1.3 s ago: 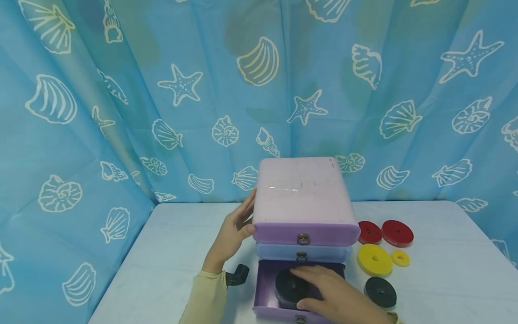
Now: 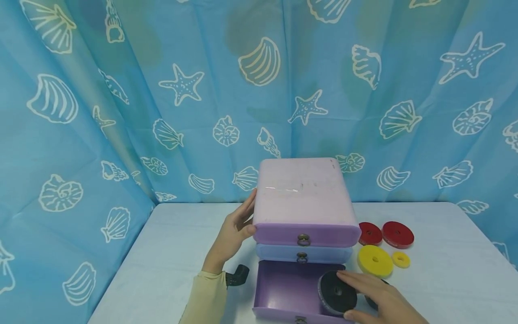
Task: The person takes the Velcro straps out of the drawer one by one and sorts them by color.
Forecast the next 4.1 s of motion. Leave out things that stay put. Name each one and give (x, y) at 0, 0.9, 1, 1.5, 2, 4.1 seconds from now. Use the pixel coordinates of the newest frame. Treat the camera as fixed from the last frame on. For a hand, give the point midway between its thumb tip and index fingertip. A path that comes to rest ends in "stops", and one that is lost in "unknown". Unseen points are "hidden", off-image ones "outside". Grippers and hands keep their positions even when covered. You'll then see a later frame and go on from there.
large black Velcro roll: (338, 292) (375, 289) (377, 289) (393, 288) (407, 287) (415, 294)
right hand: (339, 286) (374, 286) (377, 286) (393, 286) (406, 289) (408, 289)

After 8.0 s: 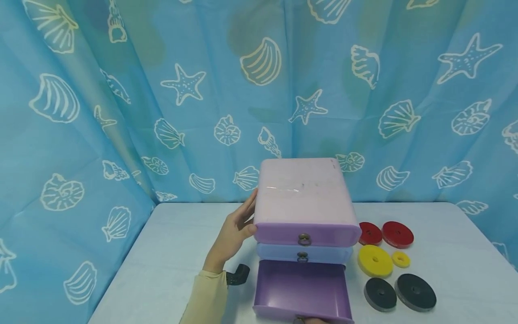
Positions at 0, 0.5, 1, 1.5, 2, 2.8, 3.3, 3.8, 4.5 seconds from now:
purple plastic drawer: hidden hidden (303, 290) (303, 283) (303, 277) (302, 269) stops

